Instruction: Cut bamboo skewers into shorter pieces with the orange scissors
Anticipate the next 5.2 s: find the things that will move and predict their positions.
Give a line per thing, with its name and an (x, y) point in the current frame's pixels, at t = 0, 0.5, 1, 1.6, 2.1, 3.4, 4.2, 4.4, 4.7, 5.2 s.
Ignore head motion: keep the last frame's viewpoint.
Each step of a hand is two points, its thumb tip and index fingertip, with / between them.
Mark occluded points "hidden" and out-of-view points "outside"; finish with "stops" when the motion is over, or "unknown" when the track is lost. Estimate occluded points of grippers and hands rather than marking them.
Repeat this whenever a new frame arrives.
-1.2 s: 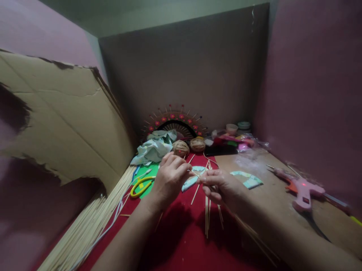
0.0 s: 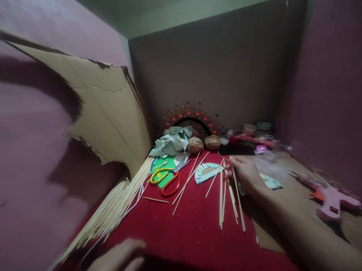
orange and yellow scissors: (173, 173) (173, 173) (173, 173) (173, 173) (173, 173) (173, 173) (173, 173) (172, 173) (171, 163) (199, 171)
bamboo skewer: (233, 197) (236, 210) stops
bamboo skewer: (186, 181) (193, 168) (207, 147) (226, 139) (226, 133) (217, 150) (231, 176) (231, 184) (230, 184) (232, 185)
short bamboo measuring stick: (239, 197) (244, 186) (230, 169) (224, 169) (222, 167) (212, 178) hidden hidden hidden hidden
right hand: (228, 160)/(229, 163) (242, 148)/(243, 154) (235, 155)/(233, 156) (221, 172)/(220, 169) (218, 175)/(218, 174) (212, 164)/(206, 163) (221, 155)/(220, 159) (218, 167)/(218, 171) (219, 169)/(218, 174) (225, 174)/(221, 179)

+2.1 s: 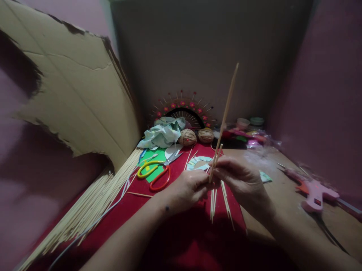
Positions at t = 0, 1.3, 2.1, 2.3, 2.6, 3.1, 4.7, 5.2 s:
orange and yellow scissors: (161, 168) (161, 168) (161, 168) (161, 167) (160, 155) (196, 165) (197, 175) (191, 175)
bamboo skewer: (224, 124) (212, 143) (226, 171) (225, 179) (223, 178) (227, 180) (225, 187) (238, 203)
short bamboo measuring stick: (217, 162) (207, 173) hidden hidden hidden hidden hidden hidden
left hand: (213, 185)/(214, 194) (208, 186)/(206, 193) (164, 171)/(159, 163) (162, 177)/(161, 169) (161, 167)/(161, 155) (186, 177)/(195, 165) (188, 191)/(192, 187) (187, 189)/(189, 183)
right hand: (213, 170)/(212, 168) (207, 158)/(200, 157) (217, 149)/(215, 153) (212, 161)/(211, 165) (213, 163)/(212, 168) (220, 169)/(214, 174) (217, 173)/(211, 180) (214, 169)/(211, 174)

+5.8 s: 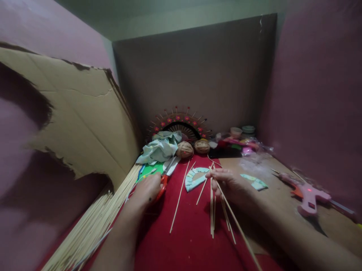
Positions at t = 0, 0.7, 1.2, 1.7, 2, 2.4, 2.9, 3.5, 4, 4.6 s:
orange and yellow scissors: (164, 177) (155, 183) stops
bamboo skewer: (234, 216) (222, 199) (222, 199) (222, 199) (222, 199) hidden hidden hidden hidden hidden
bamboo skewer: (179, 196) (182, 191) (182, 189) (176, 187) (172, 185) (186, 140) (209, 147) (220, 148) (221, 151) (222, 152)
short bamboo measuring stick: hidden (220, 185) (220, 186) (223, 182) (222, 177) (214, 174) (209, 173) (211, 187) hidden hidden
left hand: (165, 184)/(161, 184) (184, 193)/(183, 187) (178, 194)/(181, 191) unknown
right hand: (210, 173)/(208, 176) (216, 159)/(219, 162) (215, 159)/(219, 162) (218, 156)/(225, 163) (223, 153)/(224, 158) (213, 165)/(211, 167) (206, 173)/(204, 171) (212, 178)/(210, 178) (215, 174)/(212, 177) (215, 171)/(215, 177)

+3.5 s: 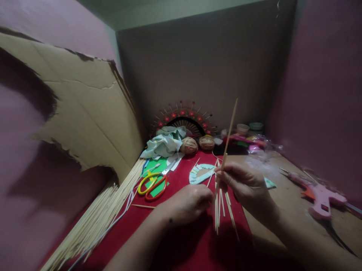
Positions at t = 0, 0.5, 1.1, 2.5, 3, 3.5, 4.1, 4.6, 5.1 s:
orange and yellow scissors: (159, 178) (159, 178) (159, 178) (159, 178) (159, 178) (159, 178) (159, 178) (162, 178) (181, 173)
bamboo skewer: (227, 145) (229, 148) (229, 149) (222, 144) (213, 147) (216, 149) (216, 145) (240, 187) (237, 187)
left hand: (207, 201)/(210, 206) (197, 161)/(194, 159) (193, 160)/(190, 163) (182, 262)/(192, 252) (212, 202)/(210, 207) (209, 197)/(208, 203) (217, 200)/(221, 199) (163, 179)/(162, 177) unknown
right hand: (219, 175)/(217, 176) (222, 172)/(219, 174) (222, 169)/(221, 174) (215, 175)/(214, 180) (209, 176)/(210, 180) (209, 166)/(206, 166) (210, 162)/(207, 165) (221, 162)/(221, 164) (221, 167)/(222, 170)

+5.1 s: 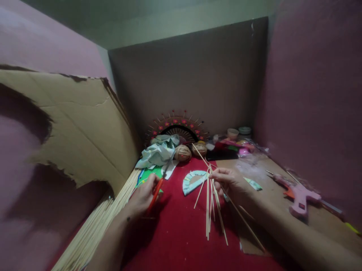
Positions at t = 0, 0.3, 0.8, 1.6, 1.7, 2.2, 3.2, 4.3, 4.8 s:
orange and yellow scissors: (172, 184) (184, 181) (195, 183) (195, 190) (195, 191) (193, 195) hidden (193, 197) (188, 192)
bamboo skewer: (225, 193) (230, 189) (227, 195) (220, 192) (220, 192) (218, 192) (218, 193) (214, 189) (215, 182)
right hand: (210, 175)/(210, 178) (219, 170)/(218, 175) (218, 179)/(218, 184) (218, 188)/(222, 194) (217, 188)/(224, 195) (215, 190)/(218, 193) (212, 189)/(215, 192) (209, 188)/(215, 199) (209, 181)/(217, 190)

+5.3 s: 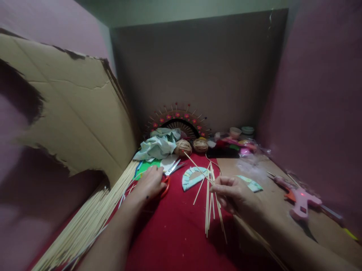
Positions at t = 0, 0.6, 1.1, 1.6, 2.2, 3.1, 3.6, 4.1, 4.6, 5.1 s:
bamboo skewer: (215, 186) (217, 202) (234, 223) (219, 207) (226, 202) stops
short bamboo measuring stick: hidden hidden hidden (223, 191) (225, 191) (241, 198) (239, 198) (238, 197) (226, 171) (212, 166)
bamboo skewer: hidden hidden hidden hidden hidden (101, 180) (137, 120) (183, 176) (194, 154) (207, 143)
bamboo skewer: hidden hidden hidden hidden hidden (90, 178) (133, 129) (179, 186) (181, 190) (181, 190)
left hand: (165, 180)/(165, 173) (198, 184)/(198, 181) (181, 200)/(186, 198) unknown
right hand: (210, 187)/(219, 194) (207, 192)/(211, 199) (214, 174)/(214, 176) (214, 159)/(219, 164) (217, 159)/(223, 169) (226, 160)/(233, 171) unknown

